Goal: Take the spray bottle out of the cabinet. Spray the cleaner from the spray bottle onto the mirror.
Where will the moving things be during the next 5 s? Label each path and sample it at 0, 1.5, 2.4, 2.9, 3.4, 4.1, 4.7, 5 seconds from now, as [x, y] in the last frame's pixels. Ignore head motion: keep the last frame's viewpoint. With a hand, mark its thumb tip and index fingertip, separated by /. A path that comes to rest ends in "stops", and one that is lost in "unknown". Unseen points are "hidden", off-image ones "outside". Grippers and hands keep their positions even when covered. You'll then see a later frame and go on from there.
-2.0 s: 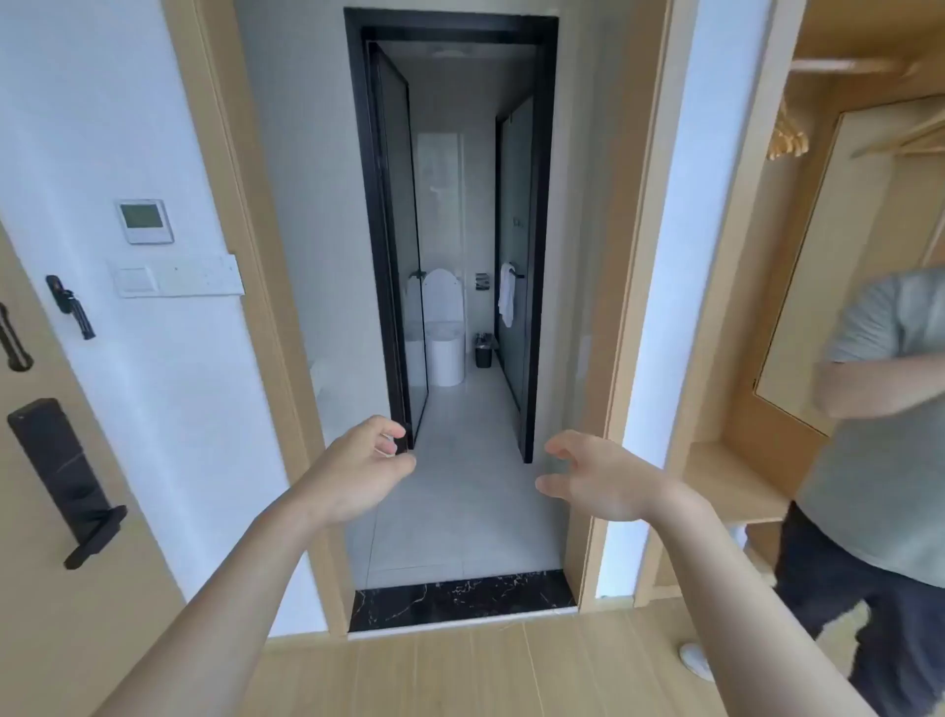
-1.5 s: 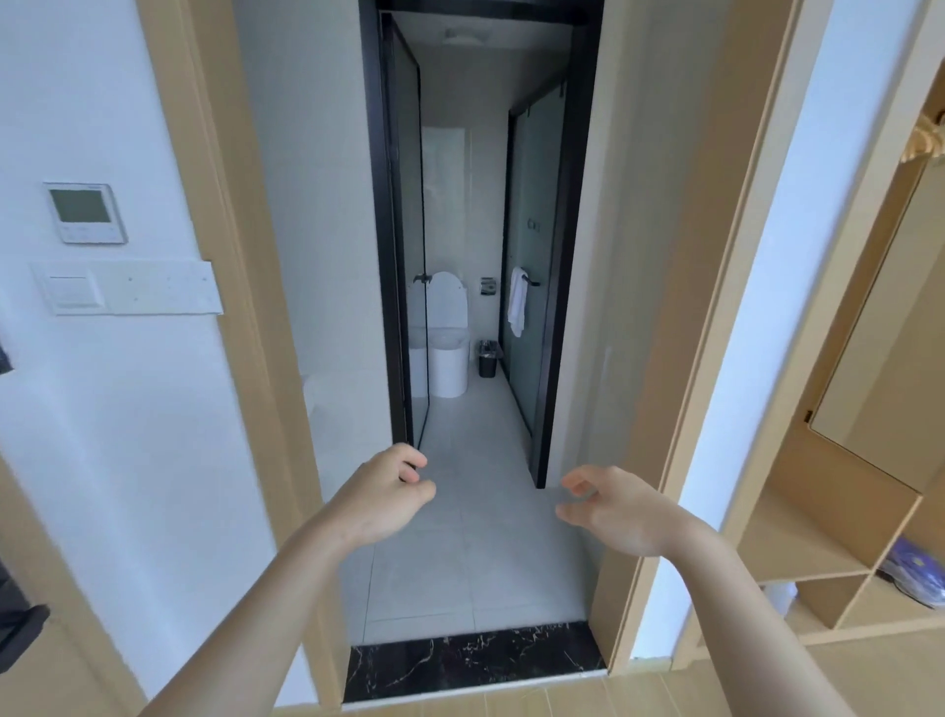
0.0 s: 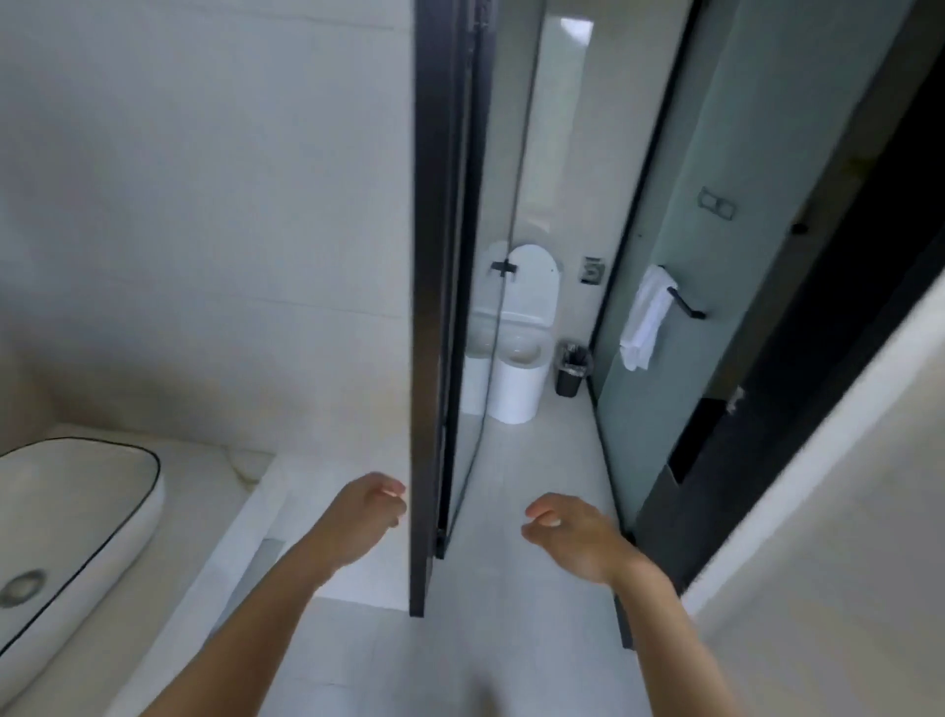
white spray bottle with green trigger: hidden hidden [227, 598] [234, 596] [242, 593] [334, 568] [162, 443] [65, 449]
left hand: [400, 509]/[403, 502] [256, 685]/[256, 674] [231, 652]/[216, 645] unknown
right hand: [522, 525]/[525, 514] [305, 597]/[307, 607] [255, 599]/[254, 589] unknown

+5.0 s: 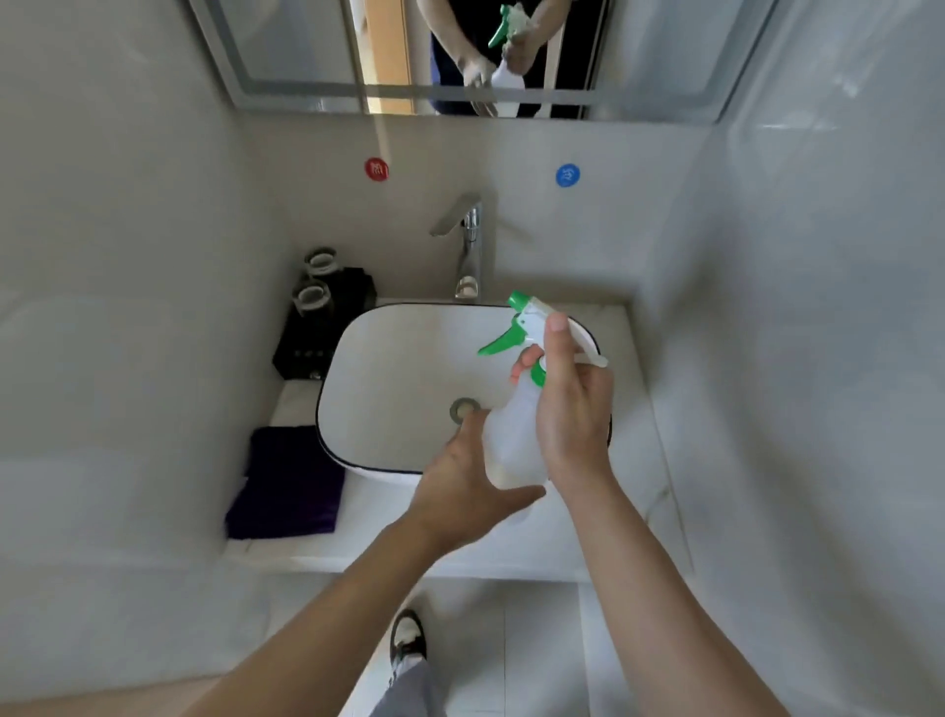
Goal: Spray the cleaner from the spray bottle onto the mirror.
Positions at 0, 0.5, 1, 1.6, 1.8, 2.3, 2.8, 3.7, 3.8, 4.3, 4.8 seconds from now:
white spray bottle with green trigger: [520, 424] [481, 397] [516, 392] [505, 387] stops
left hand: [547, 489]/[496, 414] [453, 317]/[462, 293] [480, 313]/[491, 307] [482, 314]/[492, 307] [485, 313]/[493, 306] [496, 313]/[504, 306] [496, 305]/[503, 311] [498, 304]/[508, 303] [496, 308]/[510, 298] [494, 301]/[510, 297] [492, 301]/[510, 296]
right hand: [561, 316]/[524, 374] [506, 309]/[478, 356] [524, 302]/[502, 353] [523, 305]/[498, 350] [526, 306]/[499, 351] [527, 307]/[505, 357] stops

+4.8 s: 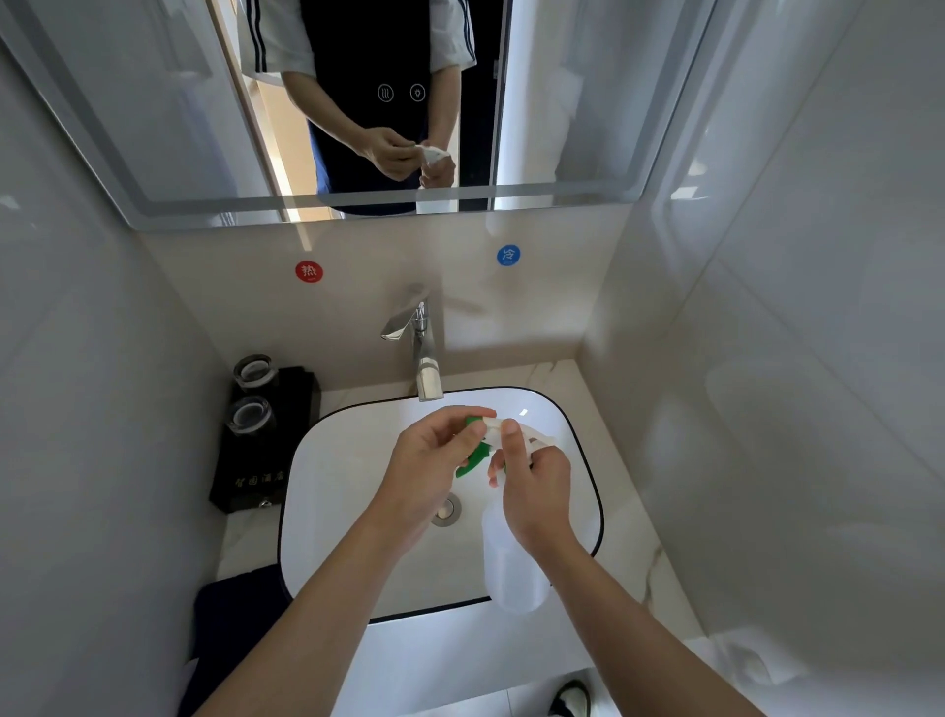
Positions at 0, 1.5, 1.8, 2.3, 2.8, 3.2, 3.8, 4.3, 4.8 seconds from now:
left hand: [474, 425]/[493, 417] [447, 406]/[486, 432] [468, 423]/[485, 430] [473, 418]/[485, 434] [469, 415]/[483, 440] [471, 422]/[492, 423] [477, 405]/[506, 423] [526, 549]/[511, 478] [546, 530]/[512, 480]
right hand: [511, 420]/[498, 477] [510, 429]/[498, 484] [508, 423]/[495, 479] [508, 423]/[496, 478] [508, 423]/[496, 479] [517, 428]/[497, 481] [496, 450]/[487, 418] [479, 434]/[473, 432] [483, 423]/[480, 433]

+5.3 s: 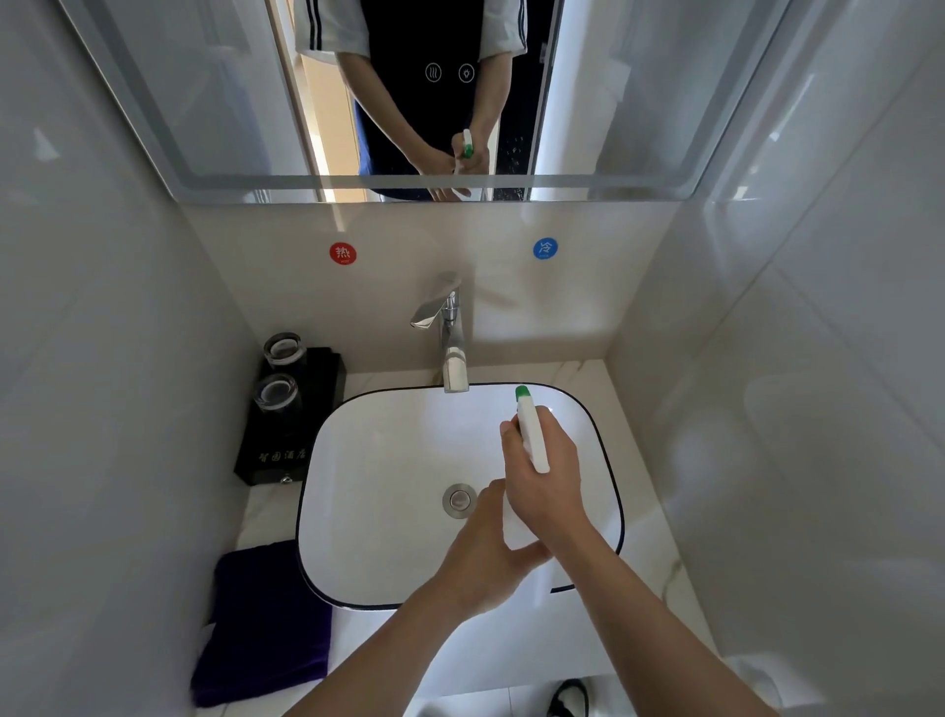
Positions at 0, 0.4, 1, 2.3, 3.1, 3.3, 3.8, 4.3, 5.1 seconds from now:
white spray bottle with green trigger: [521, 507] [522, 508] [574, 430] [706, 404] [781, 316] [801, 273] [856, 205] [935, 108] outside
left hand: [563, 537]/[533, 480] [563, 535]/[532, 480] [621, 455]/[593, 416] [735, 477]/[701, 382] [822, 399]/[767, 287] [846, 362]/[783, 246] [915, 298]/[846, 172] outside/[926, 72] outside
right hand: [509, 419]/[509, 436] [511, 420]/[512, 441] [569, 340]/[565, 346] [740, 263]/[736, 290] [849, 80]/[804, 142] [902, 3]/[835, 85] outside outside unknown

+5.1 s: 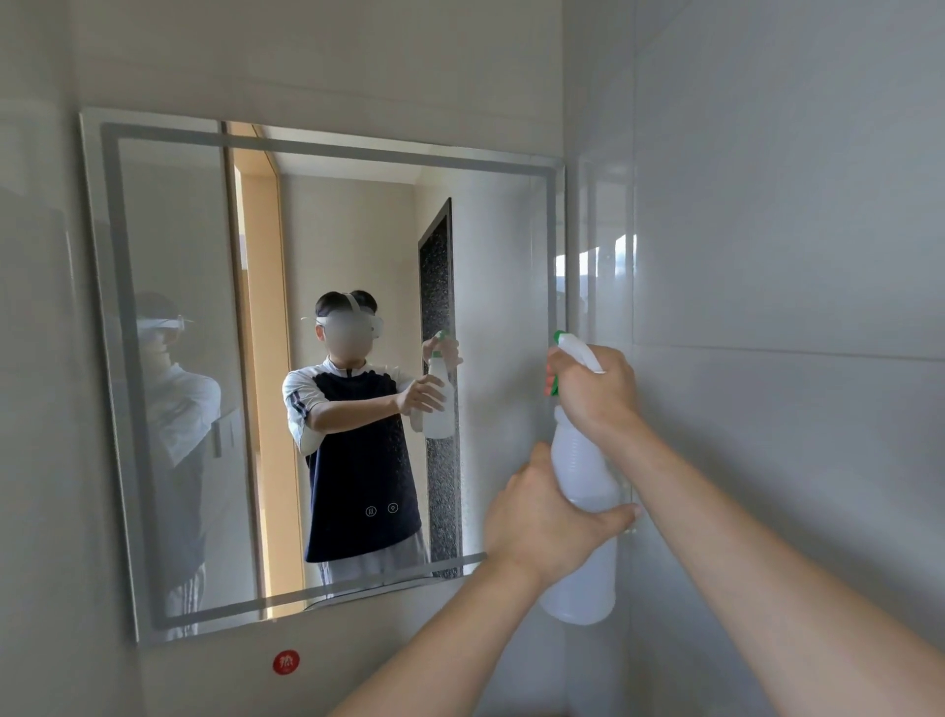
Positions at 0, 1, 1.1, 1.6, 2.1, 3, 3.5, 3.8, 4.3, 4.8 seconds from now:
white spray bottle with green trigger: [582, 479] [600, 379] [605, 371] [607, 327] [574, 320] [516, 366] [515, 391] [510, 427] [500, 449] [512, 522]
left hand: [639, 511]/[571, 472] [647, 396]/[589, 369] [651, 389]/[593, 358] [653, 342]/[600, 313] [623, 335]/[570, 308] [571, 380]/[514, 346] [560, 408]/[516, 376] [554, 439]/[512, 400] [550, 471]/[500, 426] [550, 578]/[499, 528]
right hand: [558, 357]/[559, 381] [592, 265]/[586, 292] [598, 258]/[590, 284] [605, 224]/[599, 230] [550, 201]/[546, 214] [495, 263]/[489, 268] [482, 289]/[490, 305] [452, 337]/[475, 340] [473, 364]/[470, 359] [491, 437]/[485, 433]

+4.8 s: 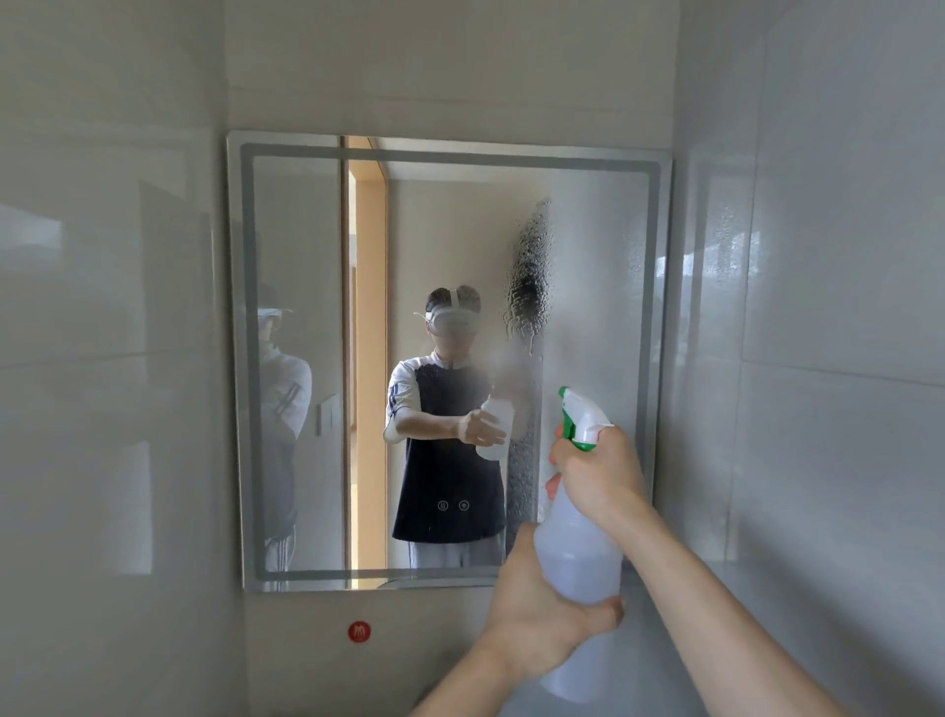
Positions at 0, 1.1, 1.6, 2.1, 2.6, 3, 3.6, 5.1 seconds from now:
white spray bottle with green trigger: [579, 543] [561, 620] [569, 660] outside outside outside outside outside
left hand: [618, 611]/[565, 546] [612, 688]/[553, 612] outside/[557, 652] outside outside outside outside outside
right hand: [563, 449]/[558, 444] [510, 524]/[529, 508] [527, 542]/[542, 540] [557, 564]/[561, 599] [566, 608]/[559, 638] [547, 637]/[544, 654] [563, 652]/[561, 665] [452, 662]/[453, 694]

